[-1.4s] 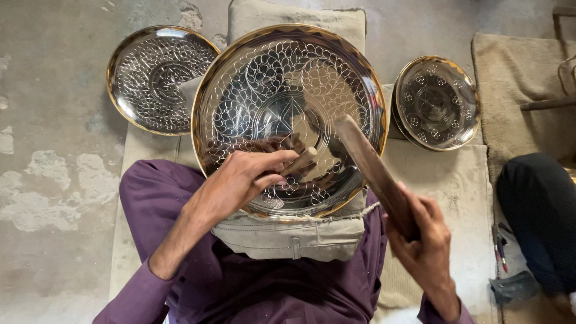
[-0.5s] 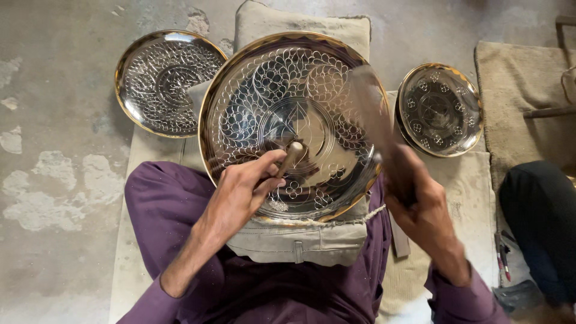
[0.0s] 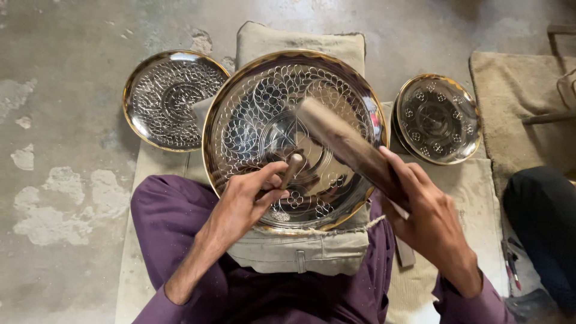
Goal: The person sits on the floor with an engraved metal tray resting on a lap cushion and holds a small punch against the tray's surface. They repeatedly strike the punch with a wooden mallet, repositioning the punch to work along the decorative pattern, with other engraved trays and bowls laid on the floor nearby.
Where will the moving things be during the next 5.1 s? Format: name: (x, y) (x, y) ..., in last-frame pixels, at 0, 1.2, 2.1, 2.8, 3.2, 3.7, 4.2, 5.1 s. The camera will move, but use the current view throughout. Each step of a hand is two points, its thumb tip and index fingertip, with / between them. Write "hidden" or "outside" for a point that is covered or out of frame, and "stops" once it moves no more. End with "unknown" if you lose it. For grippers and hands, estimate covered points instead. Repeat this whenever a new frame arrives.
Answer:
small metal punch: (291, 171) (267, 153) (203, 199) (217, 201) (267, 179) (307, 177) (316, 177) (297, 172)
flat wooden mallet: (362, 157) (358, 277) (302, 297) (302, 297) (301, 293) (314, 287) (411, 179) (371, 155)
left hand: (287, 195)/(289, 168) (271, 175)/(277, 144) (216, 216)/(202, 189) (230, 220)/(218, 194) (279, 204)/(264, 172) (307, 199)/(309, 171) (307, 199)/(314, 169) (301, 197)/(293, 171)
right hand: (382, 197)/(386, 148) (362, 297)/(360, 270) (360, 165)/(383, 130) (282, 254)/(290, 208) (324, 318)/(323, 312) (354, 300)/(338, 278) (420, 218)/(431, 178) (406, 165)/(381, 134)

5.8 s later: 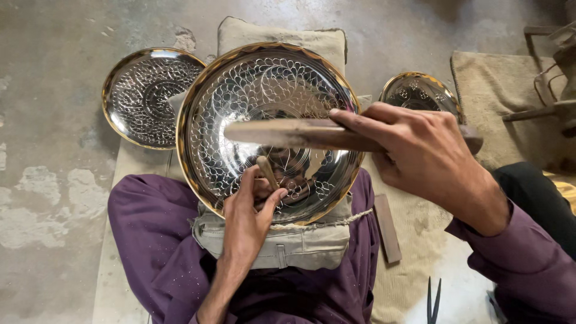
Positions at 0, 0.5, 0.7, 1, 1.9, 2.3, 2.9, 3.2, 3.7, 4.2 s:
small metal punch: (268, 174) (269, 174) (270, 177) (270, 175) (282, 176) (293, 174) (312, 195) (324, 219) (271, 178) (274, 179)
flat wooden mallet: (351, 135) (364, 131) (370, 135) (369, 134) (367, 151) (370, 135) (377, 197) (431, 261) (388, 183) (356, 136)
left hand: (282, 190)/(269, 174) (279, 191)/(266, 168) (279, 193)/(267, 170) (280, 192)/(269, 171) (286, 196)/(282, 176) (292, 202)/(290, 171) (300, 215)/(317, 190) (302, 228)/(330, 212) (283, 199)/(270, 174) (284, 202)/(270, 173)
right hand: (375, 145)/(337, 111) (376, 144)/(354, 113) (378, 141)/(351, 107) (375, 139)/(346, 111) (386, 159)/(361, 126) (388, 174)/(376, 134) (398, 221)/(405, 186) (383, 245)/(391, 236) (404, 217)/(410, 179) (391, 159)/(373, 117)

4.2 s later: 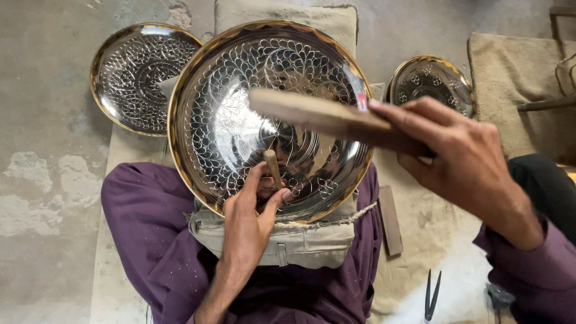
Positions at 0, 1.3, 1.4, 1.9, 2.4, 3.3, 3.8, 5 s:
small metal punch: (275, 170) (264, 175) (264, 175) (268, 177) (269, 175) (299, 175) (322, 197) (316, 190)
flat wooden mallet: (364, 128) (376, 123) (384, 122) (358, 112) (377, 115) (389, 154) (387, 199) (416, 197)
left hand: (285, 193)/(271, 163) (286, 191)/(267, 179) (286, 191)/(267, 180) (286, 195)/(268, 180) (287, 195)/(269, 178) (295, 198)/(295, 169) (304, 216)/(326, 190) (294, 211)/(313, 181)
right hand: (399, 152)/(383, 107) (383, 126)/(345, 105) (380, 124)/(345, 106) (370, 123)/(331, 91) (377, 124)/(339, 96) (393, 160)/(378, 127) (409, 218)/(419, 192) (398, 230)/(414, 200)

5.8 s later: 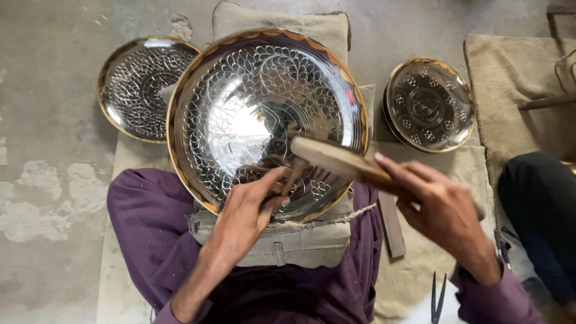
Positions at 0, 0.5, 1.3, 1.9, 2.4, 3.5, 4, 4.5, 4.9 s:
small metal punch: (293, 176) (256, 174) (271, 173) (276, 176) (296, 181) (209, 153) (216, 120) (264, 169) (271, 169)
flat wooden mallet: (378, 177) (354, 124) (351, 116) (371, 146) (375, 164) (402, 136) (379, 164) (379, 151) (344, 157)
left hand: (282, 199)/(287, 169) (272, 196)/(255, 177) (282, 197)/(268, 168) (284, 199)/(274, 177) (293, 203)/(294, 171) (231, 166)/(209, 143) (226, 137)/(211, 117) (268, 194)/(262, 161) (270, 196)/(268, 163)
right hand: (398, 197)/(389, 152) (363, 132)/(330, 110) (389, 149)/(362, 107) (383, 152)/(356, 122) (400, 177)/(386, 141) (372, 163)/(383, 149) (354, 192)/(370, 178) (335, 215)/(337, 181) (364, 187)/(361, 142)

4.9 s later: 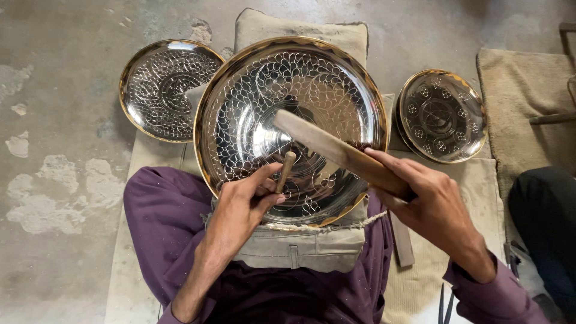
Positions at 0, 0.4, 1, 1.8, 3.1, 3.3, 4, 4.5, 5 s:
small metal punch: (284, 172) (284, 174) (262, 176) (261, 174) (269, 176) (272, 173) (313, 190) (274, 171) (265, 176)
flat wooden mallet: (358, 163) (362, 139) (358, 142) (331, 114) (371, 144) (342, 112) (413, 189) (406, 223) (361, 146)
left hand: (282, 199)/(282, 166) (280, 200)/(281, 166) (276, 199)/(259, 174) (272, 196)/(257, 171) (280, 198)/(267, 174) (281, 198)/(268, 172) (287, 208)/(309, 182) (276, 194)/(275, 164) (277, 199)/(262, 173)
right hand: (376, 194)/(375, 149) (390, 175)/(375, 133) (368, 145)/(339, 121) (378, 145)/(349, 104) (377, 147)/(345, 115) (377, 146)/(355, 122) (391, 235)/(401, 193) (398, 250)/(408, 211) (383, 174)/(379, 130)

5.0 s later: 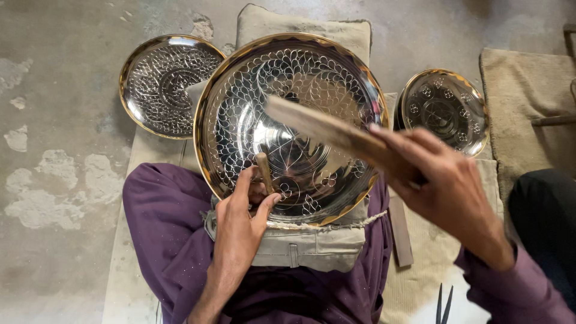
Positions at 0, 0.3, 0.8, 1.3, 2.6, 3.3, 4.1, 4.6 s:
small metal punch: (265, 174) (262, 179) (260, 181) (257, 183) (266, 180) (289, 175) (319, 209) (270, 176)
flat wooden mallet: (362, 145) (358, 134) (326, 114) (373, 136) (332, 112) (363, 135) (375, 234) (386, 179)
left hand: (277, 197)/(262, 171) (276, 197)/(262, 176) (278, 200)/(259, 183) (277, 198)/(256, 184) (281, 199)/(264, 177) (290, 203)/(285, 172) (279, 214)/(320, 198) (284, 197)/(269, 171)
right hand: (384, 174)/(381, 130) (370, 140)/(339, 107) (371, 139)/(339, 99) (370, 136)/(339, 114) (384, 140)/(351, 89) (381, 165)/(372, 122) (387, 261)/(394, 233) (404, 216)/(405, 174)

